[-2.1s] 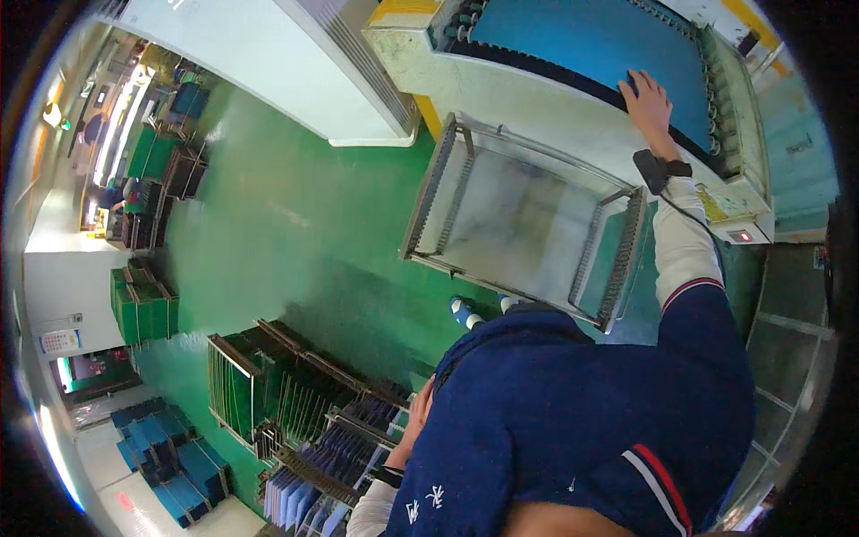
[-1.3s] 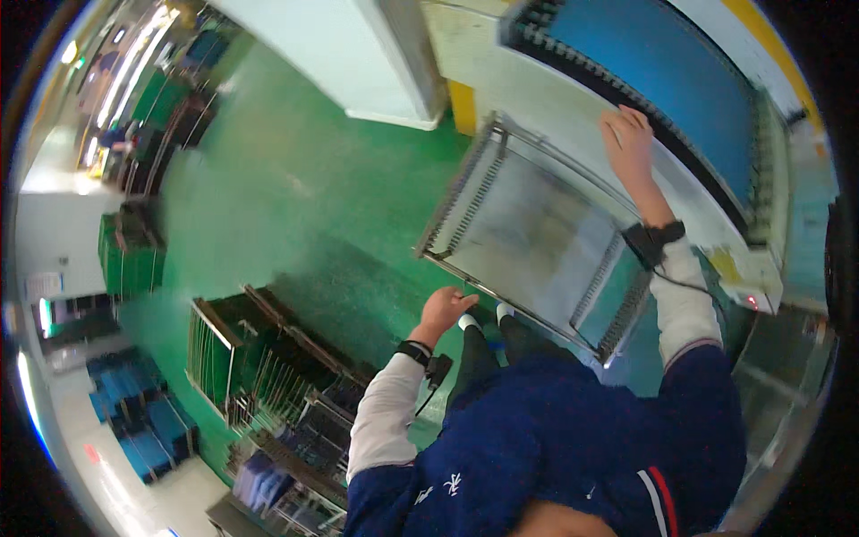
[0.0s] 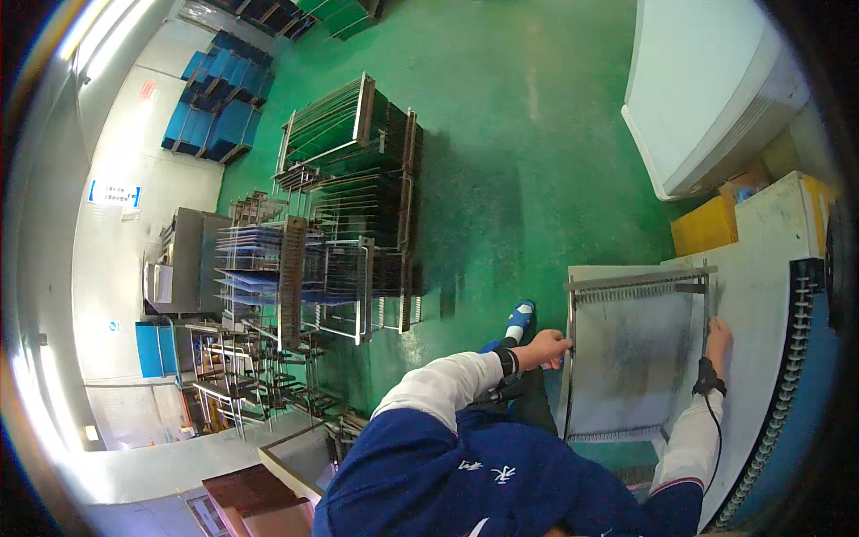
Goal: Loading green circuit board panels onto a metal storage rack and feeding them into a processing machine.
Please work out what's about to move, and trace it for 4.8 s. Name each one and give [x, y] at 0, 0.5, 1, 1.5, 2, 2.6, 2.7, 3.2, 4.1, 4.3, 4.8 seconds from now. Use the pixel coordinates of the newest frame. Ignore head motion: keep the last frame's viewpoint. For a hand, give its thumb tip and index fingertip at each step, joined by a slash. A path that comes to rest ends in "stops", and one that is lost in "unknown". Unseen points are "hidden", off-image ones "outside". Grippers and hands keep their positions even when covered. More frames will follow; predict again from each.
empty slotted metal rack: [636, 356] [639, 355] [639, 373] [640, 380] [632, 335] [534, 243] [518, 235] [482, 161] [496, 139] [487, 128] [471, 103]
left hand: [572, 342]/[562, 352] [577, 344]/[568, 340] [635, 302]/[630, 280] [620, 320]/[620, 309] [573, 314]/[578, 300] [438, 264]/[434, 251] [420, 260]/[415, 249] [400, 195]/[394, 188] [407, 157]/[401, 154] [410, 150]/[404, 147] [378, 121]/[369, 120]
right hand: [715, 321]/[713, 324] [716, 339]/[715, 337] [660, 472]/[665, 473] [670, 413]/[673, 410] [660, 351]/[663, 345] [632, 289]/[633, 284] [630, 271]/[628, 266] [599, 188]/[597, 181] [598, 168]/[597, 167] [588, 167]/[587, 171] [562, 143]/[567, 143]

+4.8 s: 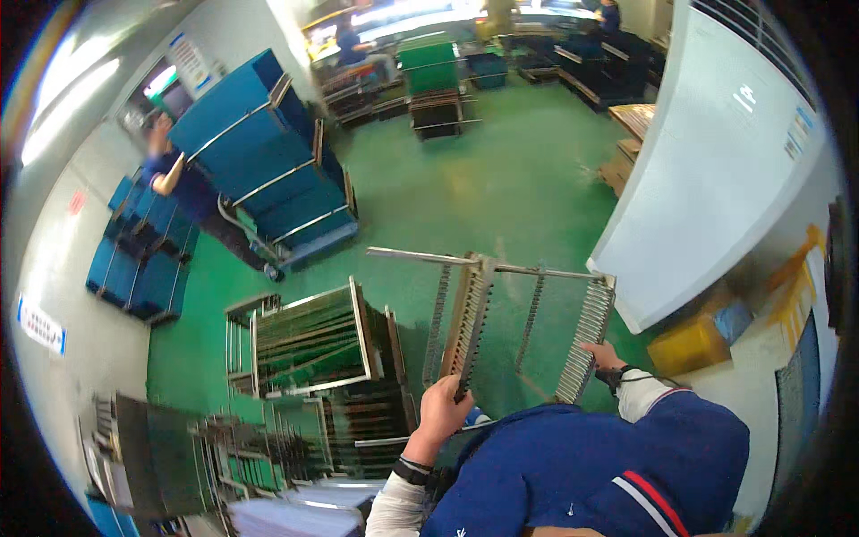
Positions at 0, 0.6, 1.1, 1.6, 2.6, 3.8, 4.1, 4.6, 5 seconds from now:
empty slotted metal rack: [517, 336] [473, 279] [441, 236] [402, 219] [331, 190] [249, 231] [224, 258] [215, 310] [222, 328]
left hand: [469, 393]/[457, 393] [419, 339]/[407, 340] [403, 288]/[396, 287] [369, 271]/[364, 270] [317, 223]/[313, 225] [248, 255]/[246, 260] [224, 283]/[222, 287] [220, 340]/[220, 345] [238, 359]/[238, 367]
right hand: [585, 346]/[583, 341] [550, 294]/[553, 292] [508, 248]/[521, 249] [474, 227]/[487, 228] [384, 179]/[391, 181] [300, 205]/[304, 203] [265, 231]/[268, 231] [237, 282]/[238, 276] [237, 297]/[239, 291]

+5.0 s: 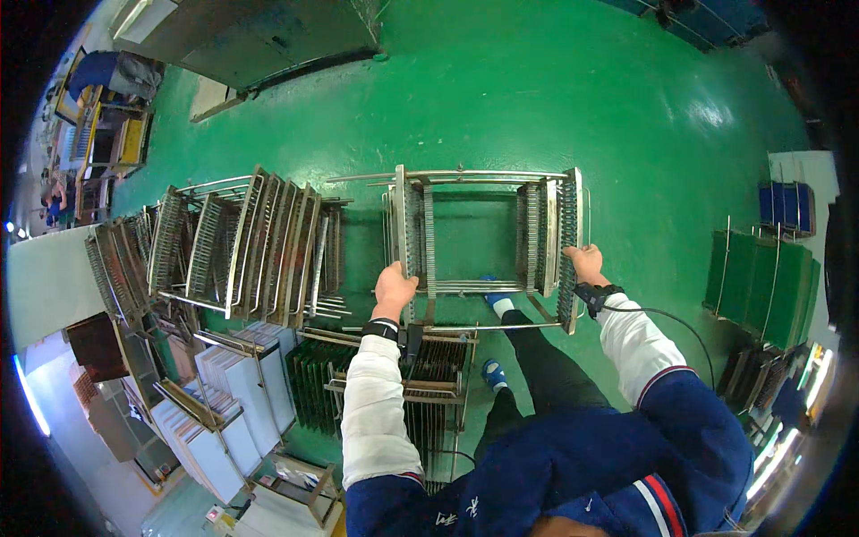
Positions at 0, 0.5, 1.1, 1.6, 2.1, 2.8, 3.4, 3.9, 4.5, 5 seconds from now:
empty slotted metal rack: [486, 248] [477, 234] [464, 236] [460, 243] [438, 295] hidden hidden hidden hidden hidden
metal rack of green panels: [423, 396] [423, 396] [423, 396] [423, 396] [415, 412] [410, 384] [426, 390] [410, 431] [400, 486] [368, 510]
left hand: [415, 278]/[403, 271] [413, 260]/[404, 255] [428, 262]/[415, 248] [489, 349]/[480, 344] [408, 479]/[406, 482] [412, 478]/[422, 476] [425, 499]/[430, 500] [434, 520]/[432, 519] outside outside
right hand: [566, 249]/[579, 253] [556, 239]/[568, 243] [562, 248]/[575, 234] [544, 253]/[552, 245] [429, 342]/[443, 332] [388, 330]/[404, 311] [405, 315]/[422, 309] [386, 374]/[395, 362] [366, 431]/[371, 419] [323, 478]/[333, 468]

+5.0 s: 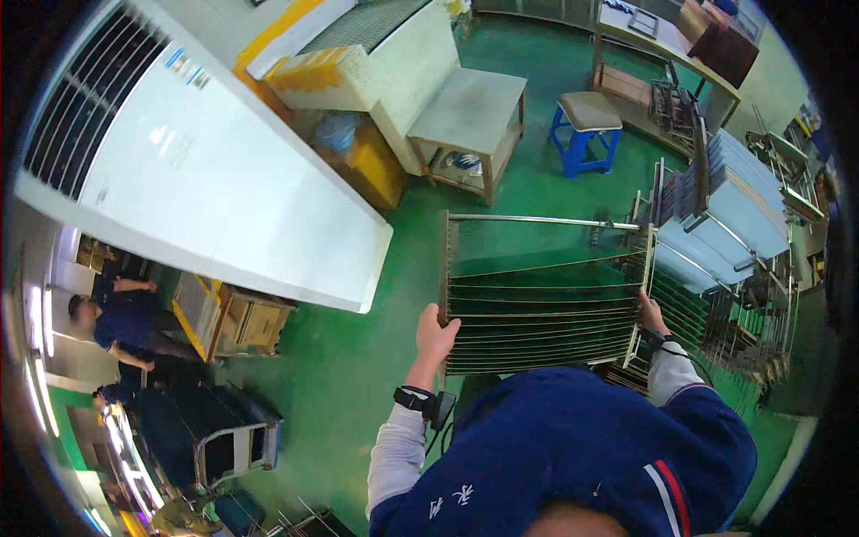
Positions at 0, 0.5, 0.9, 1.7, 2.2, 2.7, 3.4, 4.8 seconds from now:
metal rack of green panels: [544, 295] [548, 221] [554, 175] [516, 105] [483, 100] [469, 87] [462, 78] [462, 78]
left hand: [458, 320]/[441, 317] [459, 204]/[445, 199] [473, 153]/[460, 149] [459, 117]/[447, 121] [451, 123]/[443, 131] [454, 123]/[449, 138] [513, 148]/[512, 159] [433, 41]/[419, 50]
right hand: [643, 291]/[639, 304] [640, 247]/[637, 265] [643, 197]/[643, 215] [584, 90]/[585, 102] [528, 72]/[529, 72] [486, 56]/[492, 57] [462, 76]/[460, 79] [379, 40]/[367, 40]

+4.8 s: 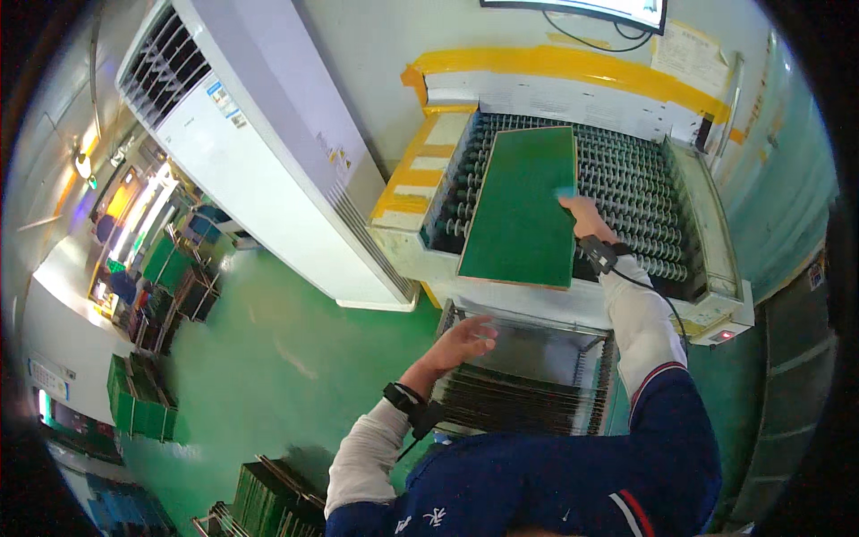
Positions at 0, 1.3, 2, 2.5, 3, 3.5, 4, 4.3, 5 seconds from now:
green circuit board panel: [517, 205] [531, 173] [538, 143] stops
green circuit board panel: [523, 205] [625, 191] [621, 181] [620, 159] stops
green circuit board panel: hidden hidden hidden hidden hidden hidden hidden [494, 354] [520, 303]
green circuit board panel: hidden hidden hidden hidden hidden hidden hidden [498, 354] [524, 304]
left hand: [489, 345]/[492, 319] [537, 254]/[530, 220] [525, 271]/[522, 237] [420, 408]/[409, 393] [431, 427]/[420, 398] [436, 427]/[425, 395] [437, 424]/[429, 391] [433, 422]/[431, 396] [444, 395]/[455, 386]
right hand: [569, 222]/[561, 203] [621, 253]/[634, 233] [620, 231]/[631, 213] [542, 351]/[539, 342] [534, 392]/[533, 384] [541, 387]/[544, 387] [544, 386]/[550, 383] [561, 371]/[573, 369] [568, 301]/[560, 307]

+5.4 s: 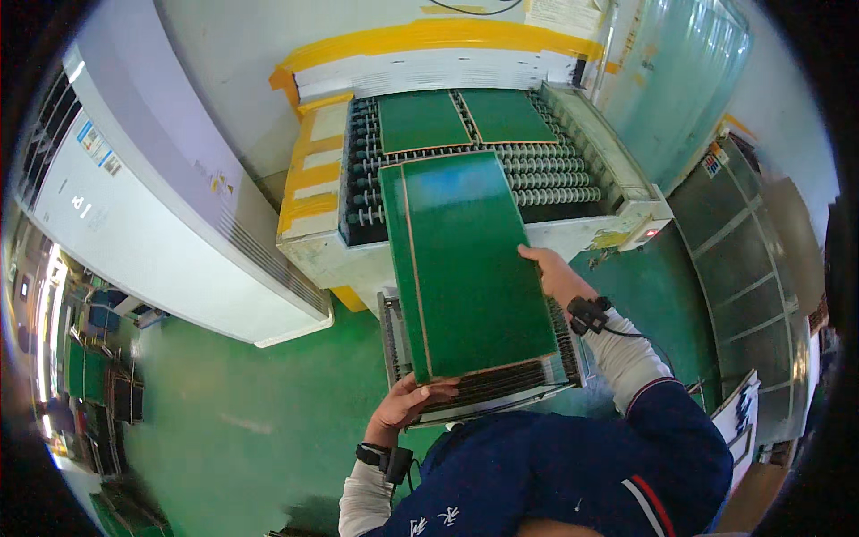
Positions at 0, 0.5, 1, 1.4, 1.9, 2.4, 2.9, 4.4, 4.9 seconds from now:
green circuit board panel: [450, 268] [435, 257] [447, 247] [445, 246] [457, 232] [454, 223] [450, 217] [444, 202] [440, 199]
green circuit board panel: [476, 262] [520, 244] [545, 237] [544, 229] [550, 217] [549, 210] [545, 206] [538, 194] [537, 190]
left hand: [428, 388]/[444, 373] [427, 365]/[443, 361] [424, 356]/[438, 354] [416, 349]/[433, 351] [419, 334]/[434, 335] [412, 323]/[429, 325] [409, 317]/[423, 315] [401, 297]/[417, 298] [396, 292]/[412, 292]
right hand: [523, 245]/[512, 252] [572, 322]/[566, 319] [606, 309]/[600, 310] [588, 304]/[581, 303] [591, 285]/[584, 285] [585, 274]/[578, 281] [579, 272]/[572, 276] [572, 259]/[567, 265] [570, 254]/[564, 263]

